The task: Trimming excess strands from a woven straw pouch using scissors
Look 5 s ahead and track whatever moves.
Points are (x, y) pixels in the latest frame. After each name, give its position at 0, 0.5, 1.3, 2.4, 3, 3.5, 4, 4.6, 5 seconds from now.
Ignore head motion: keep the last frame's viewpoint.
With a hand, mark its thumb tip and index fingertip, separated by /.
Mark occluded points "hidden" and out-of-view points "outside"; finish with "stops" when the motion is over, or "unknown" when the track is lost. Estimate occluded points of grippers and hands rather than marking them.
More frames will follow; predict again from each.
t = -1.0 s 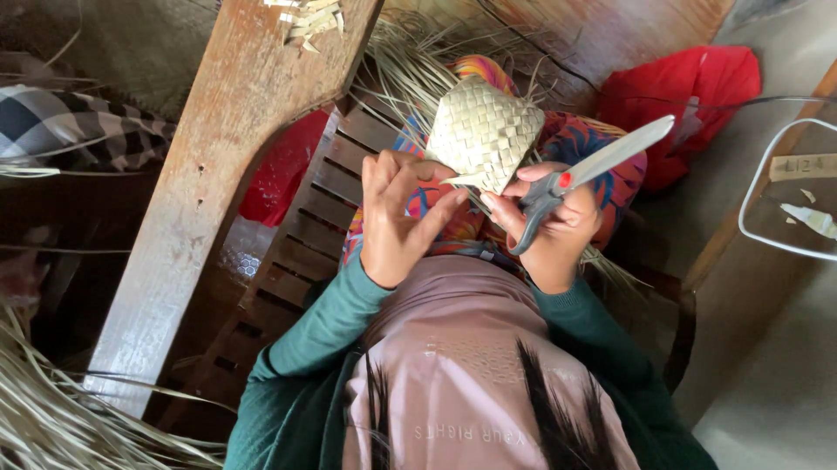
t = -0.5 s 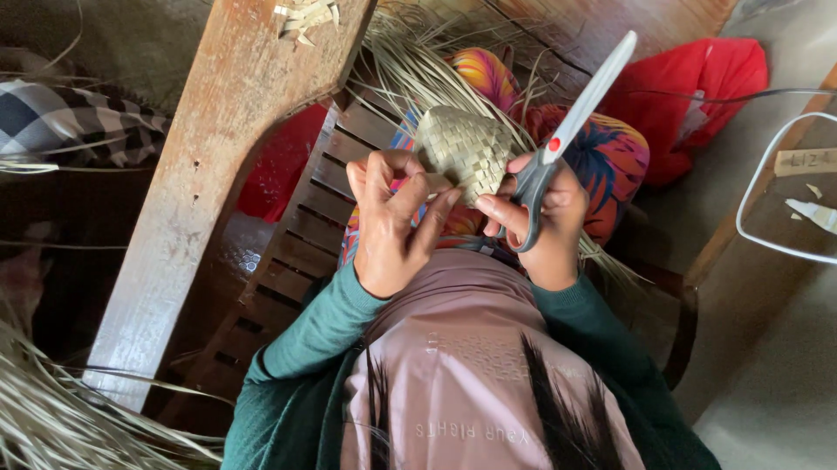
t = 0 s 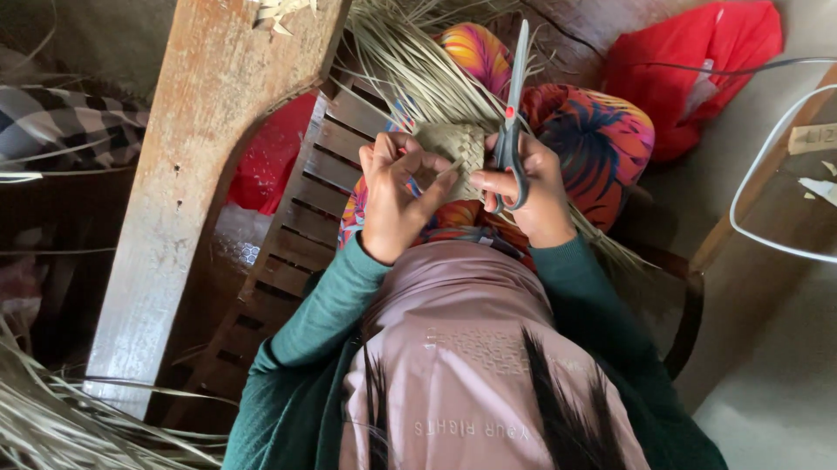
woven straw pouch: (452, 157) (451, 150) (454, 152) (460, 152) (450, 163) (448, 167) (477, 135) (463, 154) (454, 167)
gray-handled scissors: (510, 120) (516, 224) (497, 209) (496, 204) (506, 142) (535, 131) (583, 164) (570, 178) (525, 156)
left hand: (454, 179)/(446, 171) (445, 170)/(443, 170) (452, 175)/(446, 176) (456, 177)/(451, 179) (417, 150)/(411, 150) outside (462, 205)/(444, 167) (451, 219)/(448, 212) (448, 179)/(445, 180)
right hand: (471, 181)/(486, 153) (526, 276)/(533, 259) (505, 257)/(510, 239) (494, 255)/(505, 242) (468, 198)/(488, 168) (482, 190)/(501, 165) (487, 192)/(525, 168) (483, 214)/(515, 188) (491, 202)/(508, 174)

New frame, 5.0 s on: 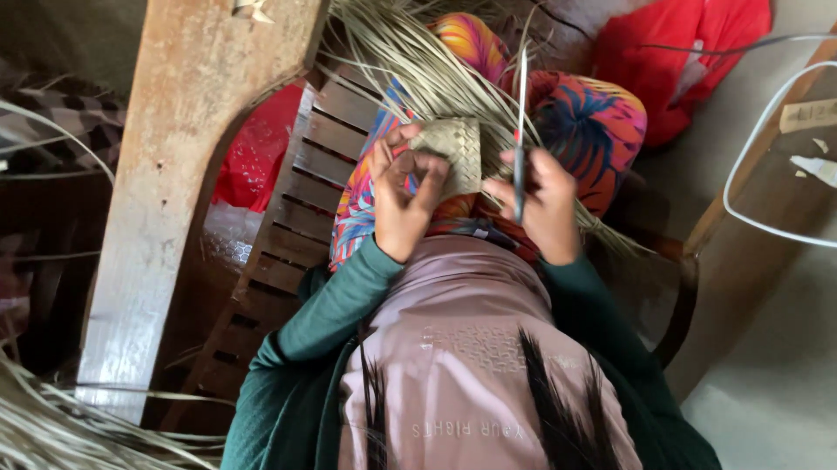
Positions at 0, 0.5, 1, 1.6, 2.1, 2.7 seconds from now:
gray-handled scissors: (519, 140) (508, 217) (509, 211) (501, 197) (504, 200) (497, 207)
left hand: (442, 165)/(438, 166) (438, 162)/(439, 165) (447, 165)/(444, 159) (454, 167)/(442, 138) (464, 163)/(455, 154) (454, 168)/(454, 165)
right hand: (486, 188)/(503, 159) (514, 268)/(524, 252) (526, 254)/(518, 247) (517, 240)/(510, 237) (513, 243)/(524, 240) (498, 252)/(499, 234)

